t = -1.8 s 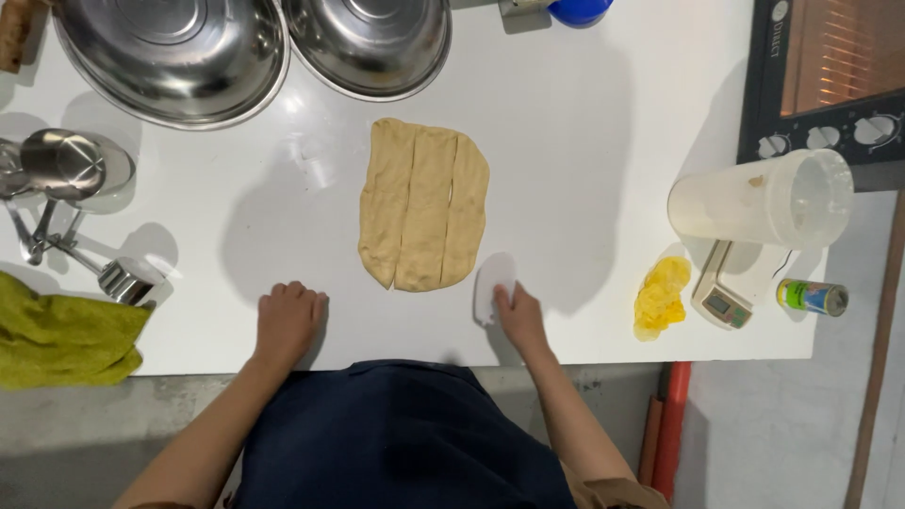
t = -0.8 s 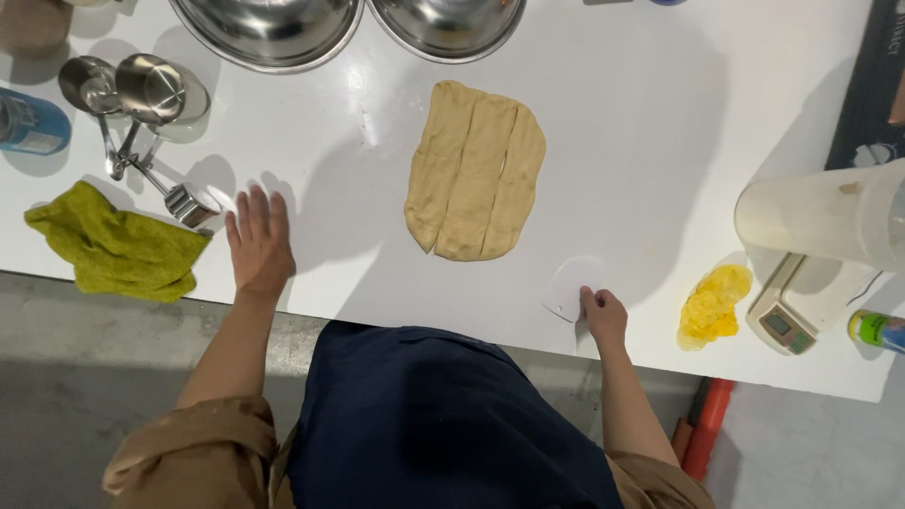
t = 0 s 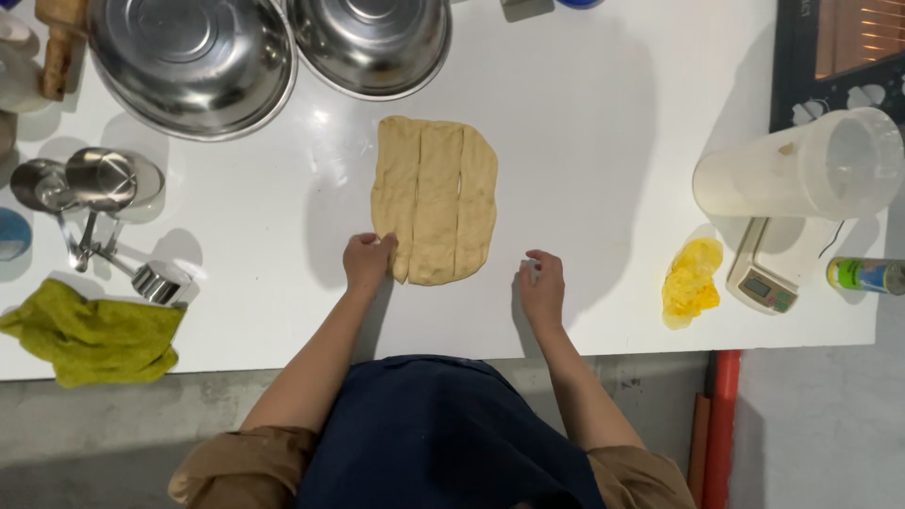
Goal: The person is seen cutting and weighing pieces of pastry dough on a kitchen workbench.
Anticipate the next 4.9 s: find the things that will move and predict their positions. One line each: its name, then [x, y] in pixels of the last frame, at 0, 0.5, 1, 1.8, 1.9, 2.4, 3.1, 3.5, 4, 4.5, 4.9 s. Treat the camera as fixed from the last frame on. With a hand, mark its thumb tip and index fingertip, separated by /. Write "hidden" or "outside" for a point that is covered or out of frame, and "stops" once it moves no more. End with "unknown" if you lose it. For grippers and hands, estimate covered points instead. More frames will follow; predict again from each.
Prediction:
translucent plastic dough scraper: [527, 281] [527, 281] [527, 281] [533, 267] [488, 220] [272, 196] [314, 182] [330, 188] [390, 184] [386, 176] [389, 156]
left hand: [391, 238]/[368, 234] [379, 246]/[382, 260] [381, 269]/[361, 246] [398, 300]/[391, 261] [379, 288]/[366, 249] [341, 293]/[310, 260] [346, 289]/[312, 259] stops
right hand: [523, 266]/[530, 256] [529, 280]/[531, 270] [532, 310]/[577, 292] [557, 279]/[572, 268] [539, 234]/[540, 223] [402, 191]/[388, 187] [439, 177]/[436, 168] [441, 200]/[437, 201] [488, 196]/[480, 187] [481, 182]/[474, 180] [485, 165]/[481, 159]

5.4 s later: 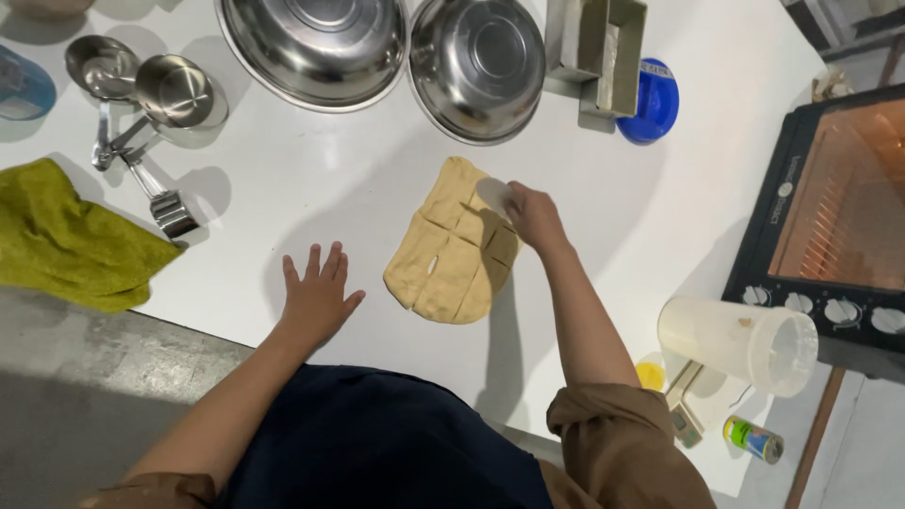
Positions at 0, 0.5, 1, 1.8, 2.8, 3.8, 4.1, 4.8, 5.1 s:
translucent plastic dough scraper: [495, 194] [471, 204] [451, 182] [431, 250] [459, 278] [477, 287] [550, 319] [527, 313] [518, 328]
left hand: [359, 293]/[340, 253] [357, 294]/[341, 255] [353, 295]/[339, 257] [353, 293]/[342, 254] [354, 294]/[345, 255] [366, 289]/[349, 254] [394, 278]/[384, 261] [394, 277]/[388, 257] [387, 276]/[380, 253]
right hand: [508, 204]/[509, 192] [488, 211]/[486, 207] [462, 197]/[460, 192] [439, 258]/[439, 252] [473, 290]/[468, 278] [489, 301]/[484, 294] [559, 314]/[576, 309] [541, 321]/[547, 314] [529, 326]/[544, 315]

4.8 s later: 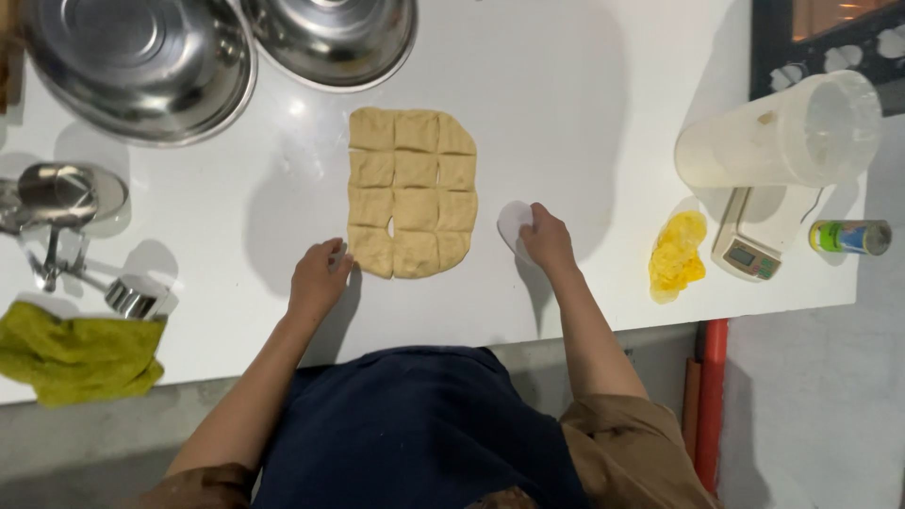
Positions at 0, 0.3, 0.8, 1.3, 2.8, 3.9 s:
translucent plastic dough scraper: [516, 226] [516, 244] [512, 251] stops
small piece of dough: hidden hidden hidden [352, 279] [466, 295] [547, 309]
left hand: [349, 258]/[338, 242] [352, 259]/[337, 240] [394, 252]/[389, 261] [347, 258]/[359, 269] [454, 282]/[457, 255] [536, 307]/[543, 284]
right hand: [525, 229]/[531, 219] [518, 239]/[530, 221] [463, 242]/[463, 224] [384, 269]/[384, 265] [552, 318]/[542, 283] [597, 312]/[573, 292]

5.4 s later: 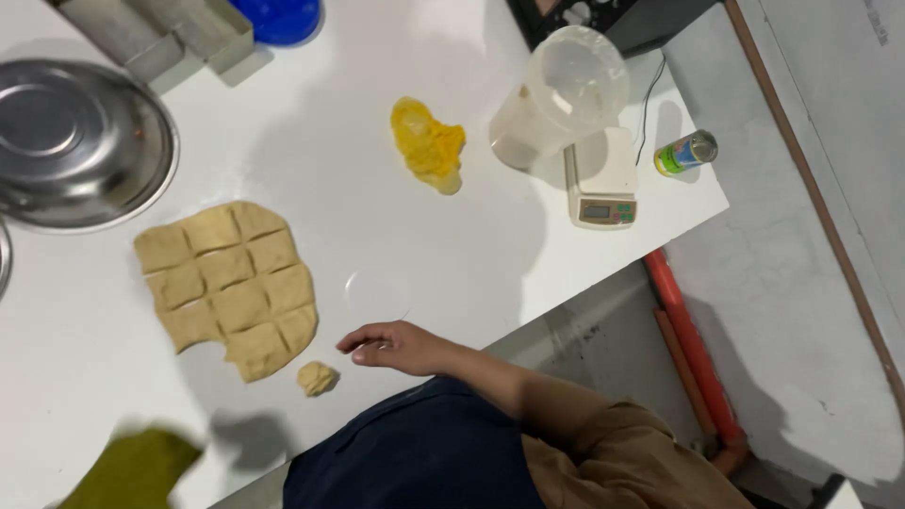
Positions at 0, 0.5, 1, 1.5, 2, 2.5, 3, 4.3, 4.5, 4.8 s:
green cloth: hidden [673, 167] [654, 119] [646, 157] [622, 160] [610, 152] [645, 207] [678, 210] stops
right hand: [361, 352]/[346, 341] [641, 187]/[624, 187] [612, 131]/[620, 112] [625, 165]/[615, 149] [604, 172]/[598, 151] [598, 169]/[588, 150] [632, 197]/[633, 187] [639, 229]/[636, 209] stops

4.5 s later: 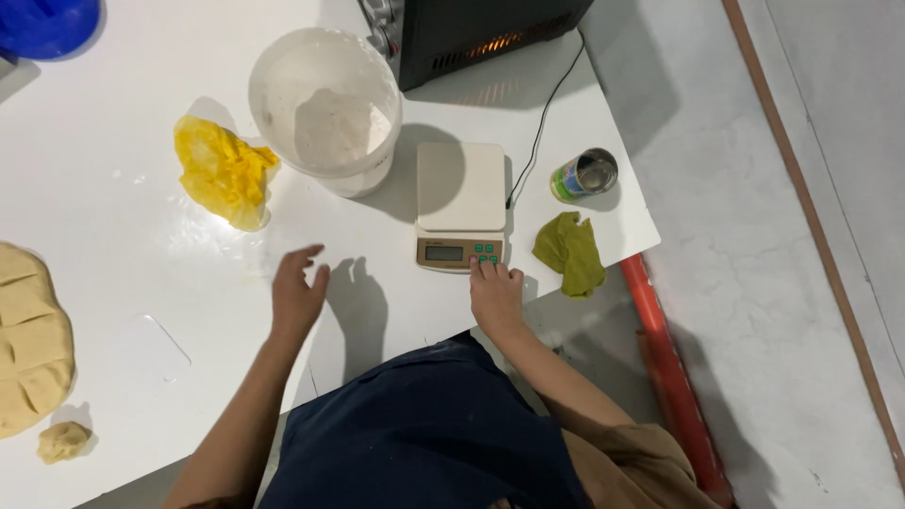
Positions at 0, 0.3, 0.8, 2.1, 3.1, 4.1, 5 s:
small piece of dough: [64, 441] [64, 441] [64, 441] [64, 441] [64, 441] [59, 433] [461, 201]
tall plastic flour container: [327, 110] [327, 110] [316, 59] [347, 138] [337, 142] stops
left hand: [327, 269]/[323, 249] [309, 161]/[281, 153] [251, 76]/[248, 83] [271, 112]/[274, 100] [268, 178]/[270, 172] [64, 430]/[40, 429] [260, 329]/[263, 311]
right hand: [472, 282]/[472, 258] [481, 281]/[480, 259] [496, 283]/[496, 261] [463, 229]/[456, 217] [501, 289]/[497, 260] [281, 361]/[271, 346] [452, 207]/[465, 186]

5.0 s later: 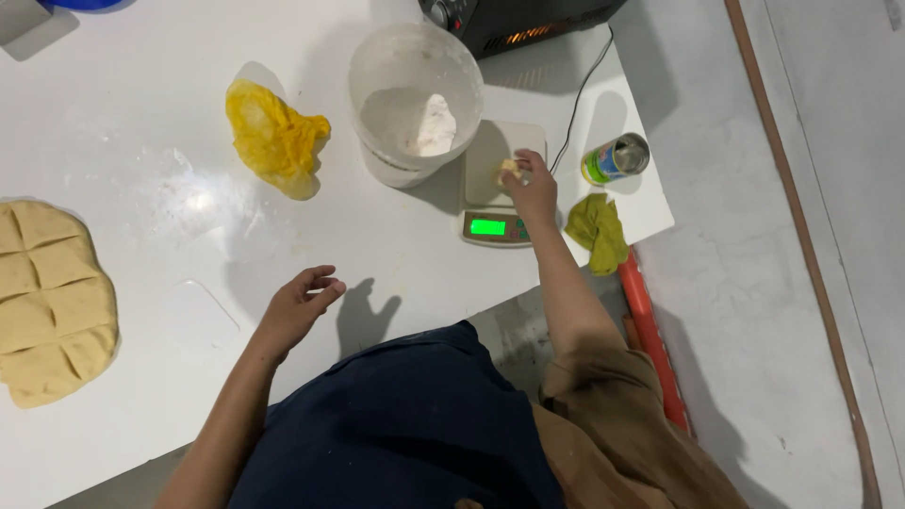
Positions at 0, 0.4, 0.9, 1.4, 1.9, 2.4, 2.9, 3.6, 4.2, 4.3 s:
translucent plastic dough scraper: [204, 314] [204, 314] [204, 314] [204, 314] [204, 314] [204, 314] [175, 335] outside [126, 301] [203, 289]
flat slab of dough: [51, 300] [51, 300] [51, 300] [51, 300] [51, 300] [51, 300] [10, 294] [56, 269] outside outside
small piece of dough: [511, 173] [508, 172] [508, 172] [504, 175] [291, 227] [201, 181] stops
small piece of dough: hidden hidden hidden hidden hidden hidden [24, 400] [84, 421] outside outside
left hand: [339, 285]/[330, 271] [353, 274]/[343, 265] [359, 267]/[349, 258] [332, 293]/[322, 285] [227, 342]/[214, 335] [65, 348]/[38, 371] outside/[29, 385] [71, 414]/[83, 412] outside outside
right hand: [504, 177]/[517, 157] [561, 176]/[574, 154] [550, 176]/[553, 159] [491, 185]/[498, 170] [277, 246]/[277, 215] [214, 296]/[221, 267] [164, 357]/[180, 312] outside/[1, 404] [98, 294]/[126, 253] [182, 287]/[209, 247]

